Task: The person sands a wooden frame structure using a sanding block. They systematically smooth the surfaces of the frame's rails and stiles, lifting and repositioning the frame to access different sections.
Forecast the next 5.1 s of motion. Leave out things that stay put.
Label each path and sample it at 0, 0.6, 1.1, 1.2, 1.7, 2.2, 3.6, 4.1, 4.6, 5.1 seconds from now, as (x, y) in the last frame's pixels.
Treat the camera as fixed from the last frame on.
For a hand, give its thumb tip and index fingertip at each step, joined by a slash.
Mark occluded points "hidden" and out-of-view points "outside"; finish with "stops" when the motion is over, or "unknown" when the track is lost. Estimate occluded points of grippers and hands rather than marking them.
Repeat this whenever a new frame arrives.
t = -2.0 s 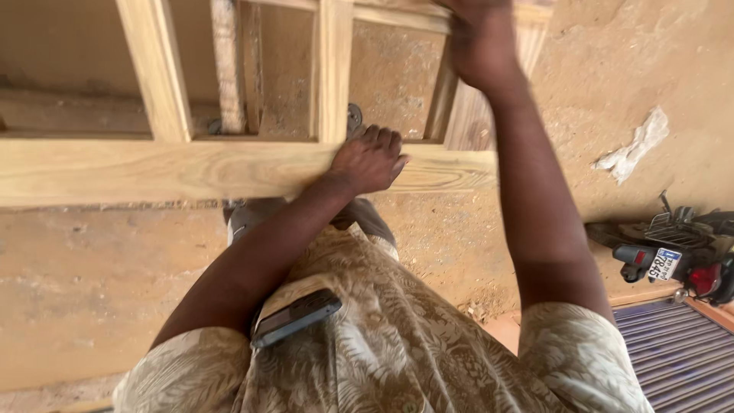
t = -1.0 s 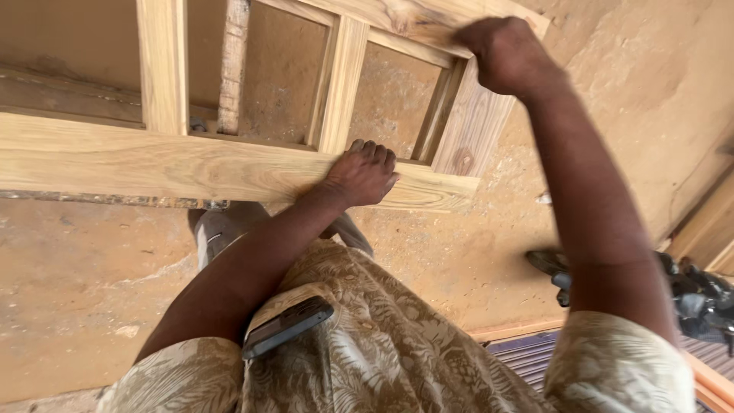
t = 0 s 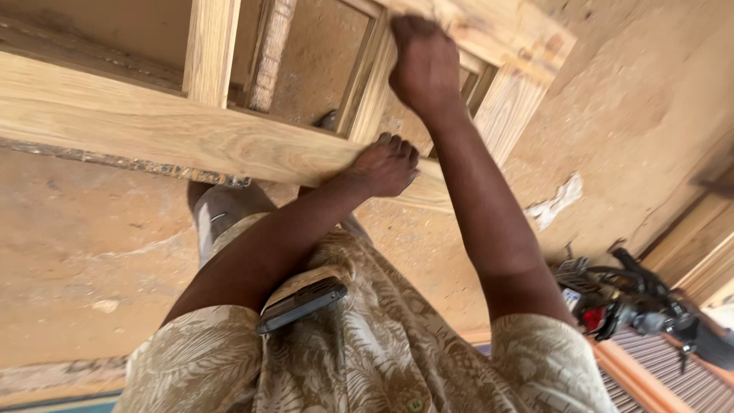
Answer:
small metal scraper with brown filler: (401, 21) (446, 39) (461, 149) (425, 176) (334, 157) (295, 137) (355, 146) (367, 161) (369, 154) (361, 134)
left hand: (415, 173)/(401, 150) (413, 176)/(401, 153) (391, 156)/(392, 144) (321, 121)/(325, 110) (213, 92)/(212, 72) (229, 83)/(225, 82) (223, 87)/(217, 56) (217, 90)/(213, 57) (210, 89)/(210, 62) (222, 84)/(222, 64)
right hand: (424, 44)/(397, 21) (472, 44)/(440, 26) (458, 151)/(452, 133) (423, 171)/(421, 153) (345, 175)/(334, 150) (312, 174)/(299, 146) (368, 161)/(354, 143) (384, 173)/(362, 156) (381, 173)/(370, 151) (373, 157)/(362, 133)

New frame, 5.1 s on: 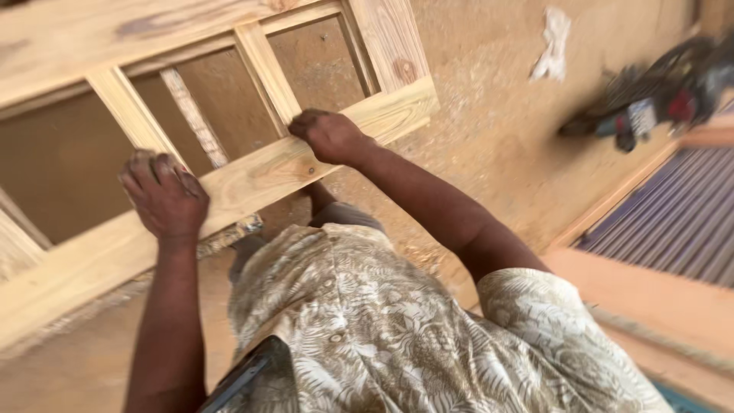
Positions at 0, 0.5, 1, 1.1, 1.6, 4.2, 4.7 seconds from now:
small metal scraper with brown filler: (296, 127) (349, 183) (410, 183) (414, 179) (413, 172) (415, 95) (431, 85)
left hand: (178, 172)/(167, 160) (170, 174)/(162, 163) (170, 171)/(158, 158) (168, 175)/(156, 161) (103, 220)/(84, 218) (208, 181)/(202, 178) (205, 179)/(198, 179)
right hand: (318, 135)/(296, 126) (358, 189)/(347, 179) (411, 182)/(407, 174) (416, 181)/(412, 172) (417, 171)/(414, 164) (429, 101)/(420, 101) (440, 85)/(431, 83)

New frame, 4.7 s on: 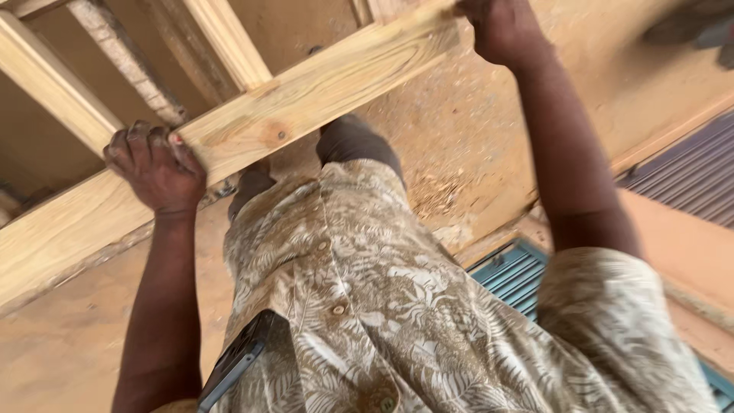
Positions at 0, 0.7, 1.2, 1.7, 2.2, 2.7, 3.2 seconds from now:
small metal scraper with brown filler: (459, 10) (385, 48) (450, 19) (459, 29) (378, 145) (354, 160) (363, 156)
left hand: (170, 141)/(166, 138) (185, 132)/(178, 126) (184, 135)/(175, 129) (194, 125)/(185, 122) (180, 139)/(154, 120) (37, 246)/outside (59, 242)/(28, 238)
right hand: (472, 10)/(460, 7) (407, 47)/(390, 36) (464, 13)/(449, 11) (472, 35)/(450, 31) (365, 151)/(364, 132) (356, 163)/(355, 142) (366, 162)/(368, 140)

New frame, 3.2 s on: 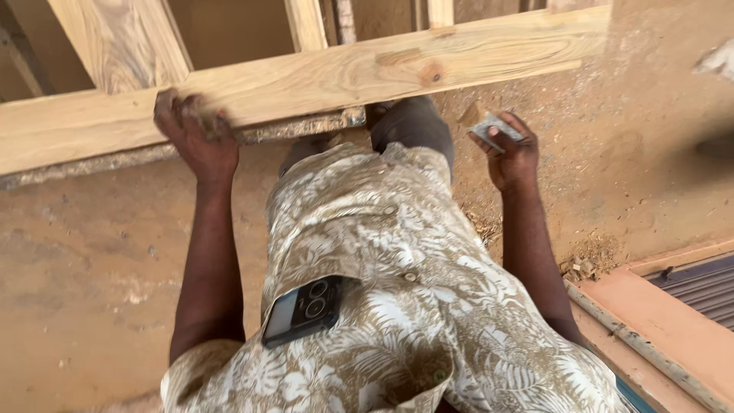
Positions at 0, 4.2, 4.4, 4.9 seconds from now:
small metal scraper with brown filler: (489, 126) hidden outside outside
left hand: (217, 114)/(199, 99) (382, 94)/(380, 38) (377, 95)/(379, 38) (231, 59)/(211, 29)

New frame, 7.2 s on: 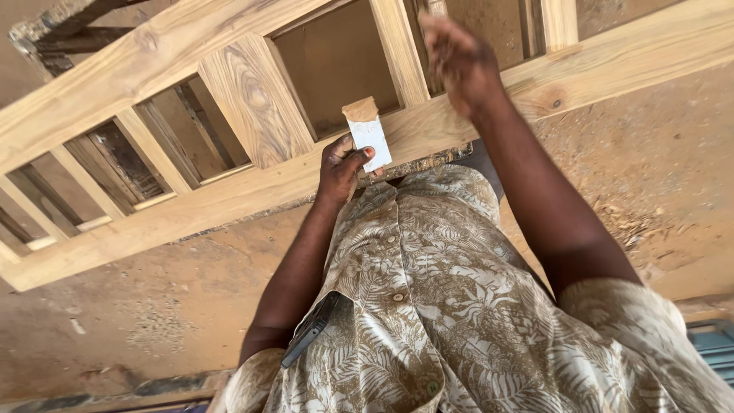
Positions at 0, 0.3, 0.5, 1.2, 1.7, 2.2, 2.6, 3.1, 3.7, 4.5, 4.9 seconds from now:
small metal scraper with brown filler: (367, 133) (368, 136) (376, 141) (378, 140) (375, 142) (376, 140) (377, 141) (370, 136) (333, 153) (335, 147) (337, 145)
left hand: (370, 151)/(372, 137) (371, 151)/(373, 141) (377, 154)/(380, 145) (382, 153)/(386, 151) (378, 155)/(381, 151) (380, 153)/(384, 149) (380, 155)/(384, 150) (374, 152)/(377, 144) (339, 167)/(341, 158) (341, 161)/(344, 151) (343, 160)/(346, 150)
right hand: (441, 48)/(431, 36) (413, 24)/(415, 11) (405, 23)/(405, 9) (417, 21)/(408, 5) (417, 19)/(408, 8) (408, 25)/(405, 17) (413, 22)/(405, 5) (394, 57)/(384, 10) (339, 29)/(349, 27) (350, 23)/(358, 1) (350, 26)/(357, 7)

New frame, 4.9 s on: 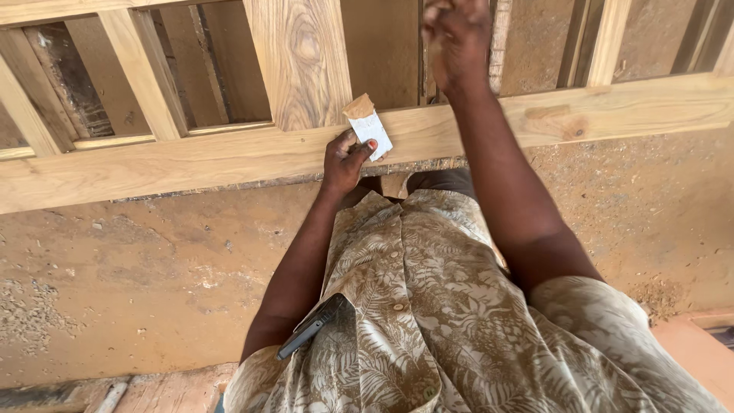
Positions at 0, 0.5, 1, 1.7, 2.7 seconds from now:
small metal scraper with brown filler: (368, 126) (349, 144) (359, 176) (319, 130) (367, 122)
left hand: (373, 143)/(375, 134) (352, 160)/(353, 149) (370, 191)/(368, 182) (321, 152)/(325, 144) (372, 137)/(372, 136)
right hand: (443, 4)/outside (448, 141)/(442, 122) (467, 159)/(461, 147) (456, 162)/(457, 149) (460, 173)/(460, 153)

